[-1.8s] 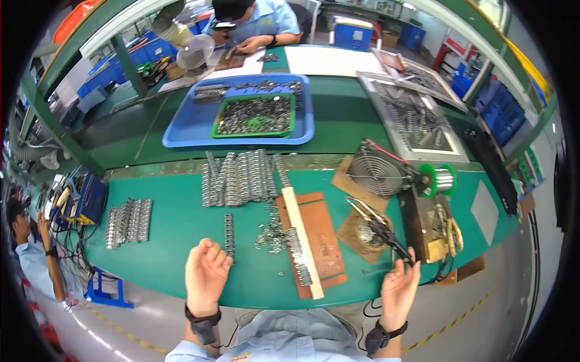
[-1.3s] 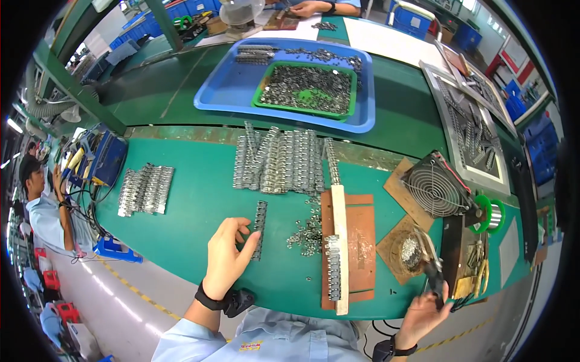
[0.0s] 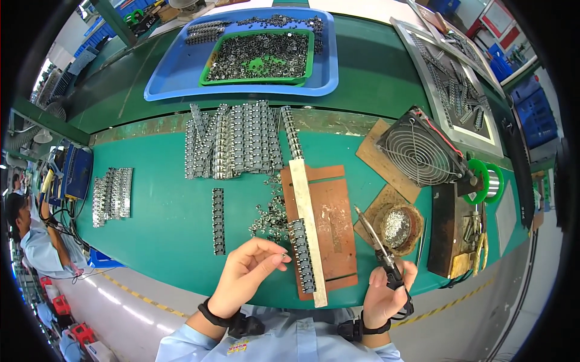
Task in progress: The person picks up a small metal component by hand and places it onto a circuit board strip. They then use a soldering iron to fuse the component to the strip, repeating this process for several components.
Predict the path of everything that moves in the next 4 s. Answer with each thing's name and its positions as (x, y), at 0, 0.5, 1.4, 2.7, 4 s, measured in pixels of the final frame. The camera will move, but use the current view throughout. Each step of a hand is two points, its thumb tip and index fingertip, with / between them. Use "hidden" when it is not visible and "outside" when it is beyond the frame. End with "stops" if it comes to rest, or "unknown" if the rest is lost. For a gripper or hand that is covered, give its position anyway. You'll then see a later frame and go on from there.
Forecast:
black-handled soldering iron: (385, 259) (378, 276) (373, 275) (351, 297) (351, 296)
small metal component: (285, 255) (293, 248) (294, 248) stops
left hand: (279, 257)/(281, 255) (286, 249)/(283, 242) (288, 250)/(282, 239) (292, 251)/(297, 255) (292, 251)/(297, 256)
right hand: (405, 291)/(404, 261) (381, 299)/(389, 280) (377, 298)/(386, 280) (340, 318)/(360, 295) (342, 318)/(360, 290)

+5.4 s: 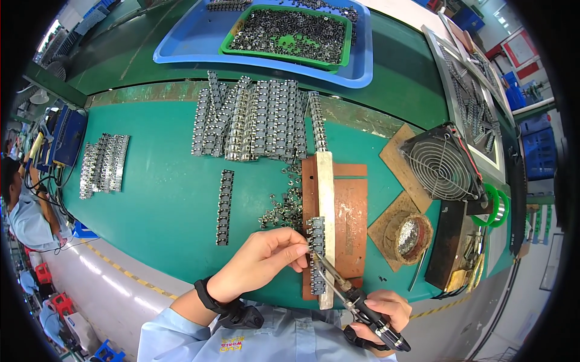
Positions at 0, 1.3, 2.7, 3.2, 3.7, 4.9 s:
black-handled soldering iron: (359, 302) (408, 295) (362, 290) (361, 292) (366, 293) (379, 292)
left hand: (304, 249)/(306, 254) (297, 238)/(299, 239) (305, 243)/(306, 246) (305, 243)/(306, 247) unknown
right hand: (345, 323)/(369, 302) (412, 319)/(416, 299) (353, 318)/(378, 296) (351, 316)/(378, 296) (356, 322)/(381, 299) (371, 319)/(388, 291)

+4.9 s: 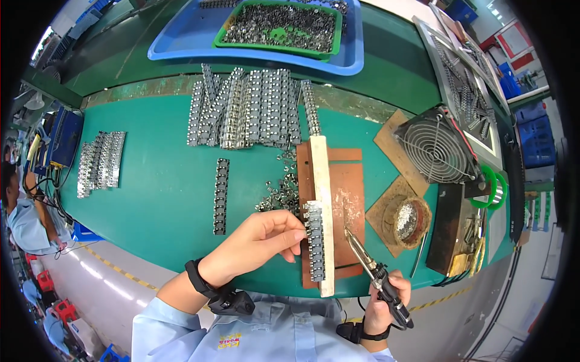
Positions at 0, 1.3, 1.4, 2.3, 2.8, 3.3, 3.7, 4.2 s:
black-handled soldering iron: (380, 277) (381, 264) (377, 261) (360, 258) (358, 258) (354, 260) (352, 262) (377, 273)
left hand: (302, 233)/(303, 239) (300, 242)/(301, 247) (302, 257)/(303, 257) (326, 266)/(320, 259) (325, 264)/(320, 258) (316, 263)/(308, 254) (316, 249)/(310, 252) (299, 234)/(299, 241)
right hand: (373, 304)/(388, 276) (372, 296)/(388, 268) (356, 291)/(380, 270) (324, 282)/(352, 276) (324, 281)/(351, 275) (325, 281)/(347, 279) (324, 280)/(342, 281) (360, 298)/(389, 274)

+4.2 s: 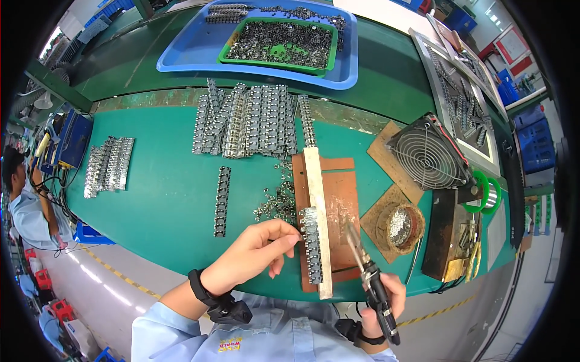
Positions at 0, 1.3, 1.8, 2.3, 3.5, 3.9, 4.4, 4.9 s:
black-handled soldering iron: (372, 279) (353, 289) (350, 291) (367, 276) (364, 271) stops
small metal component: hidden hidden hidden hidden hidden hidden (262, 217) (292, 240)
right hand: (354, 303)/(383, 279) (344, 313)/(364, 286) (342, 312)/(360, 289) (352, 300)/(373, 280) (345, 296)/(372, 278) (350, 293)/(373, 276) stops

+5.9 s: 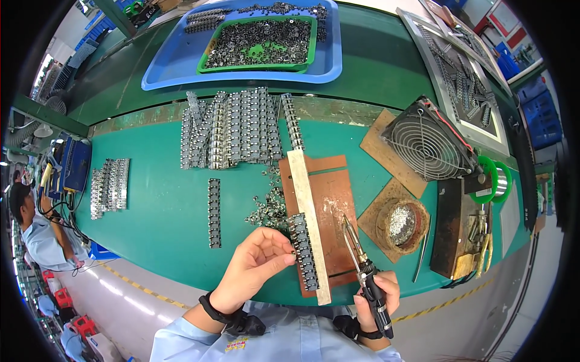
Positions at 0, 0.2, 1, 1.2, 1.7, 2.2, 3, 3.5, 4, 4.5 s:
black-handled soldering iron: (367, 273) (367, 274) (368, 289) (362, 296) (351, 300) (350, 299) (351, 301) (349, 302) (377, 277) (373, 276)
left hand: (290, 258)/(286, 244) (292, 258)/(287, 243) (293, 259)/(292, 254) (293, 257)/(292, 253) (295, 256)/(293, 253) (295, 256)/(295, 254) (296, 257)/(296, 253) (295, 256)/(295, 253) (293, 254)/(293, 252) (271, 247)/(273, 243)
right hand: (351, 297)/(374, 278) (351, 297)/(374, 278) (354, 315)/(377, 291) (349, 322)/(373, 298) (342, 323)/(358, 301) (343, 319)/(357, 299) (346, 328)/(360, 301) (343, 323)/(356, 302) (368, 306)/(386, 276) (364, 302)/(382, 278)

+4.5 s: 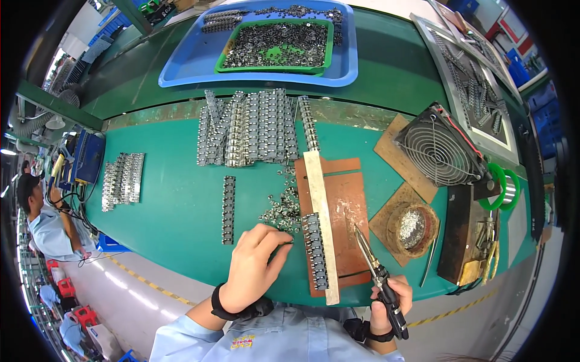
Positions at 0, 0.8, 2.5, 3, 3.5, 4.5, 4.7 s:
black-handled soldering iron: (382, 279) (380, 280) (358, 303) (357, 305) (357, 306) (387, 283) (386, 283)
small metal component: (292, 242) (307, 259) (313, 261) hidden hidden hidden hidden
left hand: (282, 245)/(285, 241) (302, 262)/(297, 256) (306, 262)/(308, 258) unknown
right hand: (371, 304)/(390, 281) (365, 308)/(387, 281) (350, 326)/(366, 304) (352, 329)/(366, 308) (351, 329)/(365, 308) (380, 317)/(394, 285) (380, 317)/(394, 285)

